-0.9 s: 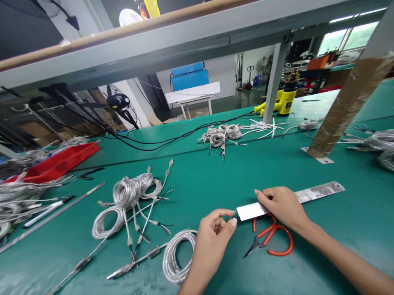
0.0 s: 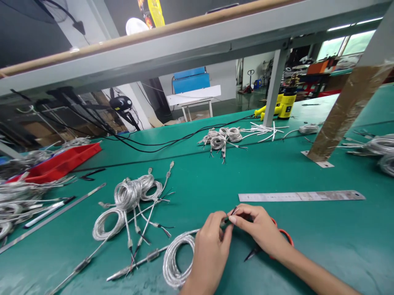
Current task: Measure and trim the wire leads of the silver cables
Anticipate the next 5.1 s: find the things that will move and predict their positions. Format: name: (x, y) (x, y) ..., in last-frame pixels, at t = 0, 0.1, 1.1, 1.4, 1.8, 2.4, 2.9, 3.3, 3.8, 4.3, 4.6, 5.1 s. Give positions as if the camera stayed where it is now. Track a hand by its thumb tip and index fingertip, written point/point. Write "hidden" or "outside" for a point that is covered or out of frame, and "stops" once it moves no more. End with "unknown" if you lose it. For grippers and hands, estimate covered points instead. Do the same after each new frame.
red-handled scissors: (270, 240) (270, 240) (270, 240) (270, 240) (270, 240) (270, 240) (270, 240) (266, 239) (258, 230) (251, 236) (254, 243) (255, 244)
left hand: (227, 224)/(230, 221) (225, 224)/(229, 222) (229, 216)/(235, 222) (227, 220)/(232, 225) (229, 219)/(232, 226) (228, 219)/(234, 223) (230, 221)/(237, 224) (231, 219)/(239, 225) (225, 215)/(230, 226) (228, 218)/(235, 228) (231, 221)/(239, 231) (231, 221)/(238, 231)
right hand: (230, 217)/(229, 223) (231, 215)/(231, 222) (225, 233)/(220, 234) (221, 234)/(221, 242) (221, 239)/(215, 246) (217, 250)/(215, 259) (217, 252)/(207, 252) (264, 241)/(253, 239) (272, 227)/(269, 234) (235, 243)/(248, 238) (237, 242)/(257, 243) (237, 243)/(258, 243)

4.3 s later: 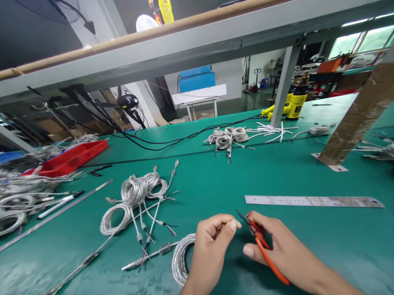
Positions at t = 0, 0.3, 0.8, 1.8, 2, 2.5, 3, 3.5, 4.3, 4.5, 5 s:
red-handled scissors: (261, 241) (264, 247) (264, 249) (263, 250) (262, 250) (261, 249) (258, 230) stops
left hand: (236, 221)/(243, 231) (239, 223)/(248, 234) (239, 223)/(246, 234) (238, 223)/(246, 235) (238, 221)/(246, 234) (238, 221)/(246, 233) (236, 218)/(244, 223) (251, 232)/(253, 233) (239, 224)/(244, 226) stops
right hand: (242, 246)/(255, 242) (243, 245)/(265, 247) (243, 246)/(266, 247) (242, 246)/(267, 250) (241, 246)/(266, 252) (240, 243)/(264, 254) (256, 226)/(253, 227) (248, 227)/(241, 230) (233, 236)/(224, 236) (230, 245)/(224, 241) (228, 252)/(232, 257)

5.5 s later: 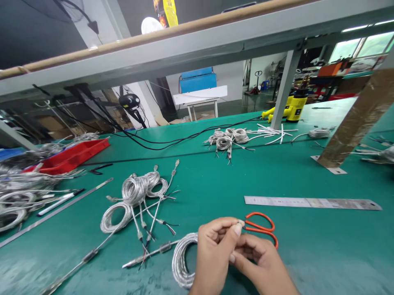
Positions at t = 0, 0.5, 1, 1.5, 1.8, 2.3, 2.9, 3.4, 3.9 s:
left hand: (240, 224)/(244, 226) (241, 222)/(246, 221) (240, 222)/(244, 230) (244, 227)/(245, 229) (243, 229)/(253, 232) (241, 226)/(249, 232) (242, 227)/(252, 239) (240, 225)/(248, 230) (242, 224)/(249, 228)
right hand: (227, 255)/(224, 254) (228, 251)/(229, 250) (242, 225)/(238, 216) (249, 218)/(246, 220) (249, 223)/(242, 224) (251, 228)/(241, 225) (246, 217)/(242, 219) (234, 239)/(227, 242) (230, 252)/(237, 264)

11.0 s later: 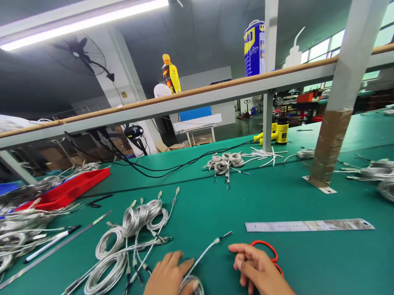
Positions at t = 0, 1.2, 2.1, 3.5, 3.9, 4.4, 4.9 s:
coiled silver cable: (190, 286) (192, 286) outside (184, 293) (185, 288) (186, 287) (182, 291)
left hand: (193, 279)/(196, 261) (239, 266)/(237, 255) (243, 262)/(243, 269) (228, 246)/(230, 249) (229, 249)/(230, 250) (230, 239)/(234, 251) (228, 252)/(232, 257)
right hand: (233, 259)/(227, 250) (237, 242)/(240, 251) (238, 253)/(238, 261) (224, 258)/(219, 264) (225, 267)/(219, 276) (226, 264)/(229, 276) (227, 272)/(226, 276)

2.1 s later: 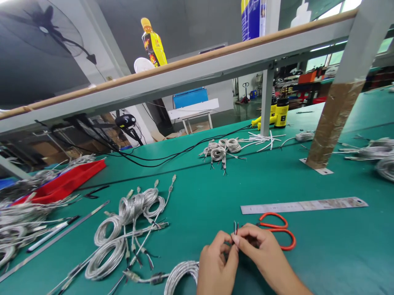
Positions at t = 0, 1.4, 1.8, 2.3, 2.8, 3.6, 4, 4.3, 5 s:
coiled silver cable: (183, 280) (178, 277) (179, 273) (180, 272) (176, 275) (174, 280) stops
left hand: (237, 244)/(238, 250) (223, 230)/(225, 233) (223, 233)/(225, 234) (224, 224)/(228, 235) (223, 236)/(226, 240) (220, 239)/(223, 243) (219, 230)/(219, 221) (226, 232)/(229, 237) (228, 233)/(231, 241)
right hand: (233, 237)/(233, 244) (218, 242)/(213, 247) (219, 251)/(214, 259) (220, 248)/(223, 258) (221, 255)/(220, 258) (217, 262)/(219, 268) (218, 259)/(215, 268) (223, 244)/(221, 253) (227, 232)/(226, 240)

